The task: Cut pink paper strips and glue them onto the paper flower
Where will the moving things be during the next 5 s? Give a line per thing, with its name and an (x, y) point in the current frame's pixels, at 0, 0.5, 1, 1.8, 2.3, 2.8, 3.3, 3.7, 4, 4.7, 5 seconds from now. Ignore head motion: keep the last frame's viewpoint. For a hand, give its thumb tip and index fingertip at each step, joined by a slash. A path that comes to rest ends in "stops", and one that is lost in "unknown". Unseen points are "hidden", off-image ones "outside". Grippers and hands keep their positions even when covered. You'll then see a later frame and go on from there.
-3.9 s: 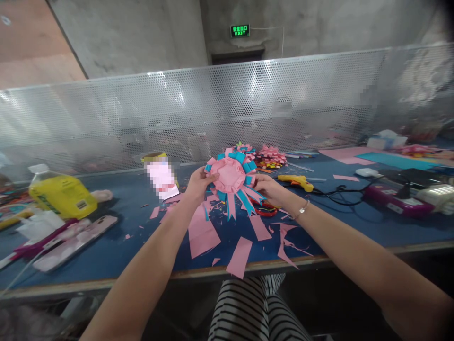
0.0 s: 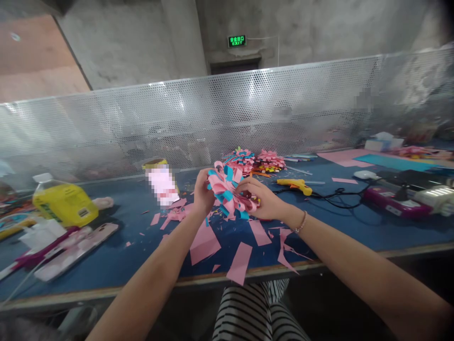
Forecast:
pink and blue paper flower: (227, 189) (241, 180) (234, 195) (230, 208) (230, 208) (230, 208) (230, 208) (231, 210) (231, 211) (225, 210) (224, 210)
left hand: (220, 183)/(217, 175) (199, 171)/(207, 167) (216, 178)/(214, 171) (222, 179)/(220, 174) (221, 179)/(219, 174) (222, 183)/(221, 177) (222, 191)/(222, 188) (226, 195)/(223, 191) (225, 197)/(223, 195) (216, 197)/(218, 193) (212, 197)/(217, 193)
right hand: (244, 207)/(237, 197) (254, 181)/(258, 179) (244, 193)/(245, 189) (242, 204)/(257, 210) (252, 188)/(256, 196) unknown

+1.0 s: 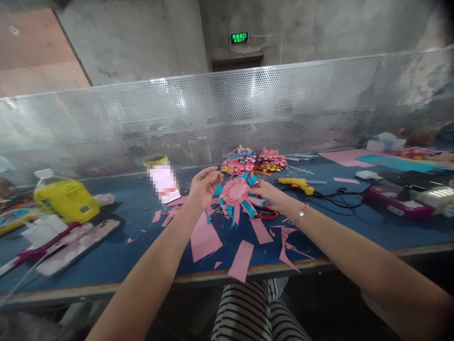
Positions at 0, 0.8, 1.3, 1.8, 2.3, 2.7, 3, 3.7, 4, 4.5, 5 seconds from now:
pink and blue paper flower: (236, 193) (231, 207) (232, 206) (232, 206) (232, 206) (232, 209) (232, 210) (227, 209) stops
small pink paper strip: hidden hidden hidden hidden hidden hidden hidden (246, 187) (246, 187) (246, 186) (254, 171)
left hand: (218, 176)/(216, 169) (224, 178)/(222, 172) (223, 178)/(222, 172) (224, 181)/(223, 175) (224, 189)/(223, 186) (227, 194)/(224, 190) (227, 196)/(225, 194) (217, 195)/(219, 191) (214, 195)/(219, 191) (216, 196)/(221, 191) (216, 196)/(223, 190)
right hand: (246, 192)/(247, 187) (243, 203)/(259, 209) (254, 187)/(257, 195) unknown

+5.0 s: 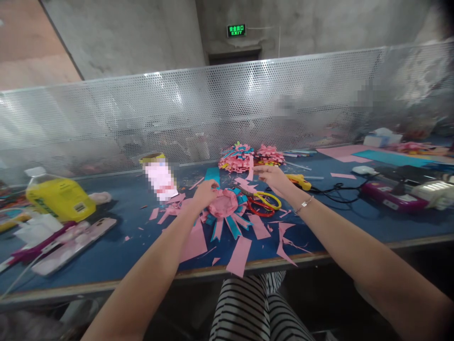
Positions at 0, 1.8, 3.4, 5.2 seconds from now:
small pink paper strip: (251, 168) (227, 179) (226, 178) (228, 183)
red-handled scissors: (258, 207) (259, 207) (260, 193) (257, 194)
left hand: (214, 193)/(220, 187) (220, 182)/(218, 175) (222, 174)/(220, 177) (226, 179)/(223, 181)
right hand: (259, 177)/(249, 169) (262, 208)/(260, 199) (243, 193)/(249, 197) (244, 189)/(252, 195)

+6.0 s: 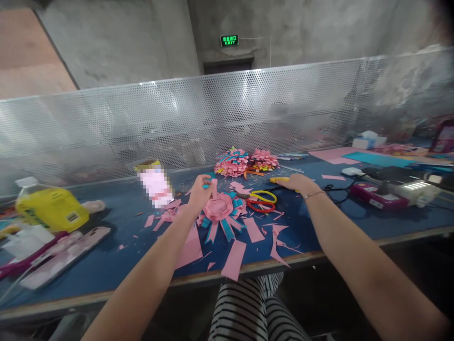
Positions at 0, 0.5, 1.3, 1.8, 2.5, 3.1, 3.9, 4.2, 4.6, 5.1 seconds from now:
small pink paper strip: (214, 186) (218, 187) (223, 193) (223, 192) (221, 186) (226, 186) (230, 185) (231, 185) stops
yellow hot glue gun: (280, 175) (274, 168) (245, 172) (247, 172) (278, 183) stops
left hand: (215, 186)/(210, 179) (218, 188)/(213, 184) (224, 194)/(217, 188) (224, 193)/(217, 187) (222, 189)/(215, 185) (227, 187)/(218, 186) (230, 189)/(222, 186) (230, 189)/(223, 186) (230, 190)/(225, 186) (234, 190)/(229, 189)

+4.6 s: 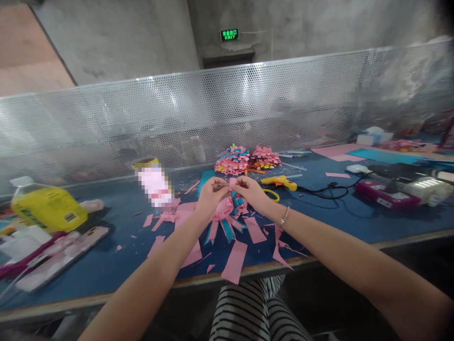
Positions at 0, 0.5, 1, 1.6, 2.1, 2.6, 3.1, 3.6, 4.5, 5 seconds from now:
yellow hot glue gun: (280, 182) (280, 182) (280, 182) (280, 182) (280, 182) (276, 180) (262, 164) (250, 169) (276, 177) (283, 183)
right hand: (231, 186)/(237, 188) (232, 185)/(238, 187) (234, 185)/(238, 186) (233, 185)/(238, 185) (231, 185)/(236, 186) (270, 183)/(281, 183) (266, 173)/(269, 166) (256, 176)/(258, 170) (275, 177)/(281, 171) (233, 188)/(236, 186)

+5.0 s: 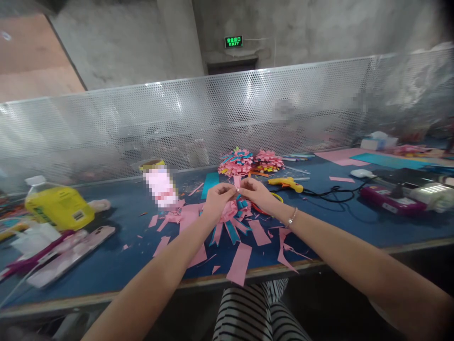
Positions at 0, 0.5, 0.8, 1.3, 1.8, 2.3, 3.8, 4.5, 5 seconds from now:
pink and blue paper flower: (226, 211) (226, 211) (226, 211) (223, 210) (225, 211) (230, 209) hidden (222, 183) (218, 177)
small pink paper strip: (237, 182) (238, 182) (240, 179) (251, 173) (252, 171) (254, 171) (253, 171) (250, 173) (245, 186)
left hand: (238, 189)/(235, 190) (241, 190)/(241, 190) (240, 191)/(241, 190) (221, 195)/(220, 198) (221, 192)/(219, 188) (214, 182)/(214, 189) unknown
right hand: (238, 190)/(241, 188) (242, 186)/(243, 186) (244, 183)/(247, 184) (255, 176)/(259, 177) (256, 175)/(260, 176) (259, 174)/(261, 175) (258, 175)/(261, 176) (255, 177)/(260, 177) (249, 190)/(251, 188)

